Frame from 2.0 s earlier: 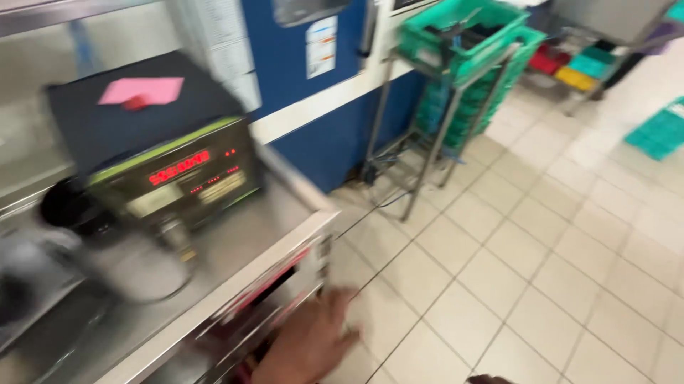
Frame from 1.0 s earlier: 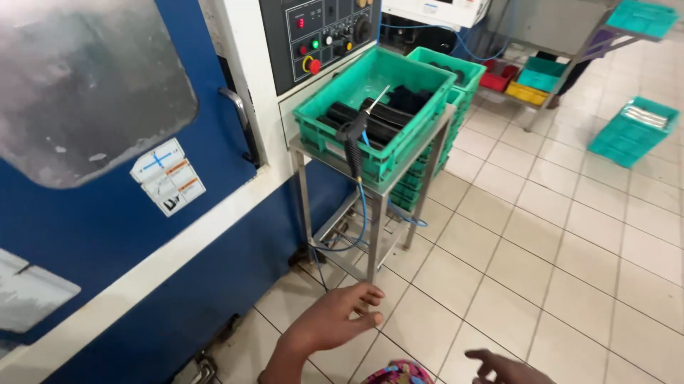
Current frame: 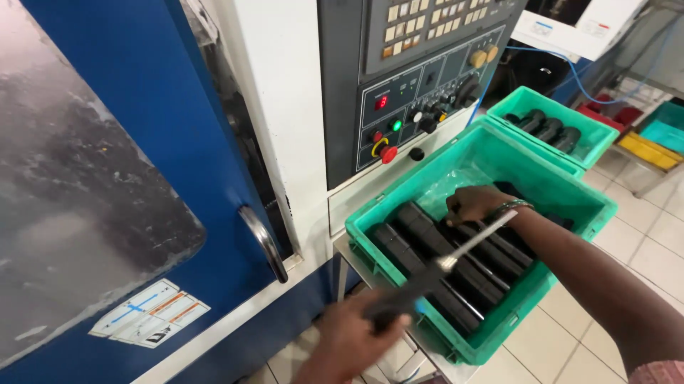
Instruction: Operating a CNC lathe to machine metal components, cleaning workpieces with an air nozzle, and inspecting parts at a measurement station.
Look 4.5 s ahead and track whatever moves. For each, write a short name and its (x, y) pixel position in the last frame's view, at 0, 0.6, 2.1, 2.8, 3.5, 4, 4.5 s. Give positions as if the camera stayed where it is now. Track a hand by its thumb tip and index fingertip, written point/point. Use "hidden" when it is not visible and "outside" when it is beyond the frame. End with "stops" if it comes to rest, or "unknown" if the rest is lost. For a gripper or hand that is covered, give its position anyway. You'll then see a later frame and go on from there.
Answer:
black air gun with blue hose: (409, 292) (280, 237) (200, 274) outside outside (106, 346) (42, 291)
blue sliding lathe door with window: (102, 203) (102, 203) outside outside outside stops
black metal ring: hidden (496, 214) hidden hidden (188, 294) (134, 218) (29, 171)
left hand: (402, 322)/(392, 307) (298, 252)/(289, 236) (219, 274)/(202, 272) outside outside (133, 360)/(125, 348) (92, 300)/(84, 319)
right hand: (452, 226)/(457, 215) (528, 214)/(506, 209) unknown

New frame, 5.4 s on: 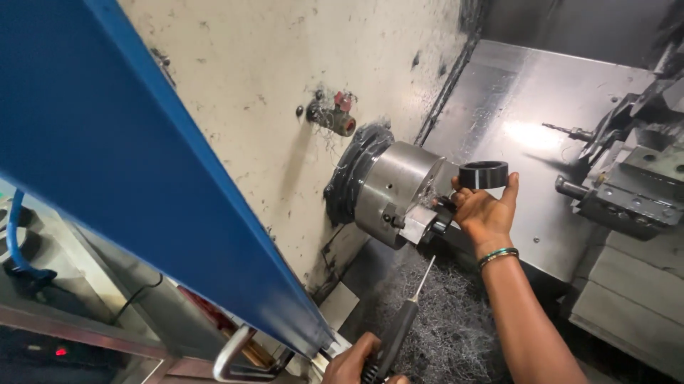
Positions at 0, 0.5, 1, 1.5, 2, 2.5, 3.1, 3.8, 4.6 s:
black air gun with blue hose: (394, 337) (448, 300) (456, 307) (459, 237) (442, 353) (429, 332) (424, 344) (417, 311) (246, 366)
black metal ring: (483, 175) (564, 269) (604, 332) (581, 337) (621, 358) (504, 239) (467, 225) (505, 278) (456, 226)
black metal ring with shiny bore: (442, 215) (506, 301) (543, 364) (524, 371) (553, 382) (471, 273) (446, 265) (477, 313) (455, 260)
left hand: (402, 367)/(381, 358) (464, 328)/(432, 307) (477, 338)/(452, 325) (473, 256)/(445, 245) (451, 374)/(431, 360) (431, 369)/(414, 341) (414, 374)/(405, 346) (431, 336)/(409, 317) (224, 359)/(211, 331)
right hand: (521, 174)/(466, 175) (610, 273)/(543, 253) (660, 343)/(592, 312) (637, 348)/(573, 318) (681, 372)/(614, 337) (542, 241)/(494, 231) (502, 222)/(459, 221) (539, 275)/(493, 267) (459, 236)/(461, 215)

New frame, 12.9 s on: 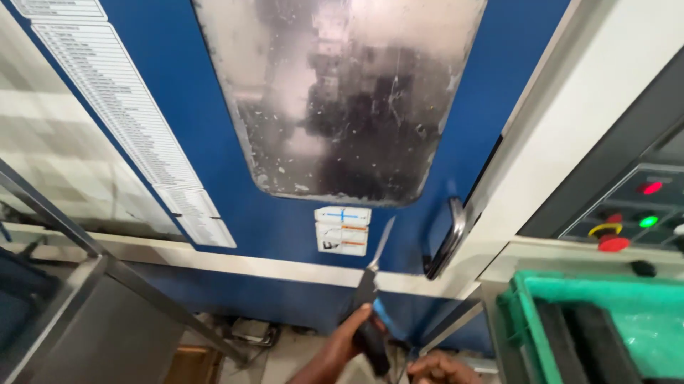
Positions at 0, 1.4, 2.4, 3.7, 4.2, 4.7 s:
black air gun with blue hose: (368, 317) outside outside outside outside outside
black metal ring with shiny bore: hidden (287, 291) (311, 310) (280, 317) stops
left hand: (362, 306)/(374, 322) (302, 266)/(306, 262) (320, 290)/(322, 274) (311, 293)/(320, 282) (306, 286)/(315, 277) (307, 290)/(314, 281)

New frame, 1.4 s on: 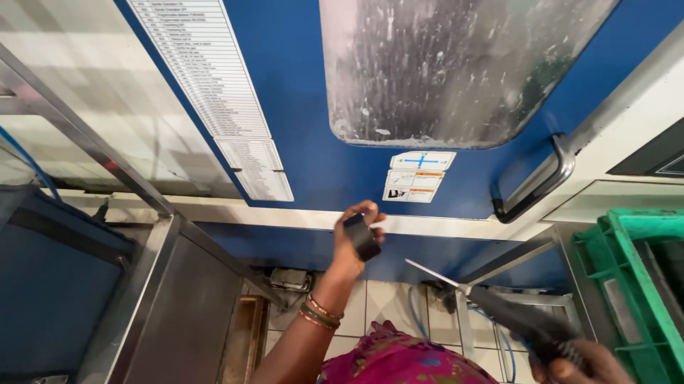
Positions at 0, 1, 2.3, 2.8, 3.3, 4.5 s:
black air gun with blue hose: (524, 325) (530, 322) (524, 326) (502, 338) (503, 329) (494, 332)
black metal ring with shiny bore: (361, 237) (395, 253) (365, 261) (364, 259) (362, 261) (355, 246)
left hand: (376, 211)/(376, 207) (403, 234)/(404, 217) (397, 237)/(400, 226) (388, 230)/(392, 221) (391, 234)/(393, 225) (369, 249)/(359, 230)
right hand: (557, 352)/(543, 344) (553, 353)/(559, 358) (537, 349)/(541, 361) (528, 355)/(529, 356) (522, 349)/(533, 367) (515, 362)/(521, 367)

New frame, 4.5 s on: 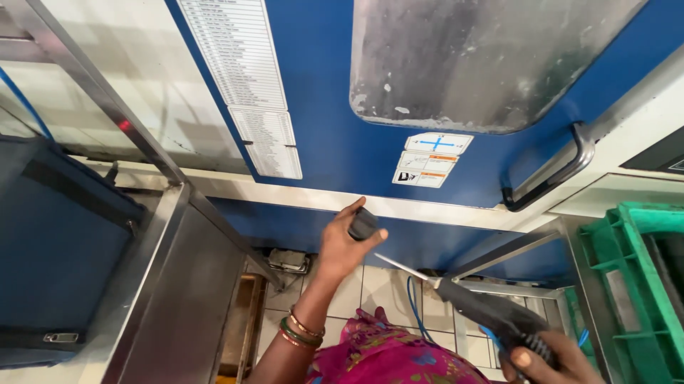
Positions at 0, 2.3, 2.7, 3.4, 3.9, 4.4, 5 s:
black metal ring with shiny bore: (363, 225) outside outside outside outside outside outside
left hand: (378, 228)/(368, 210) outside outside outside outside outside outside
right hand: (513, 345)/(517, 350) outside outside outside outside outside outside

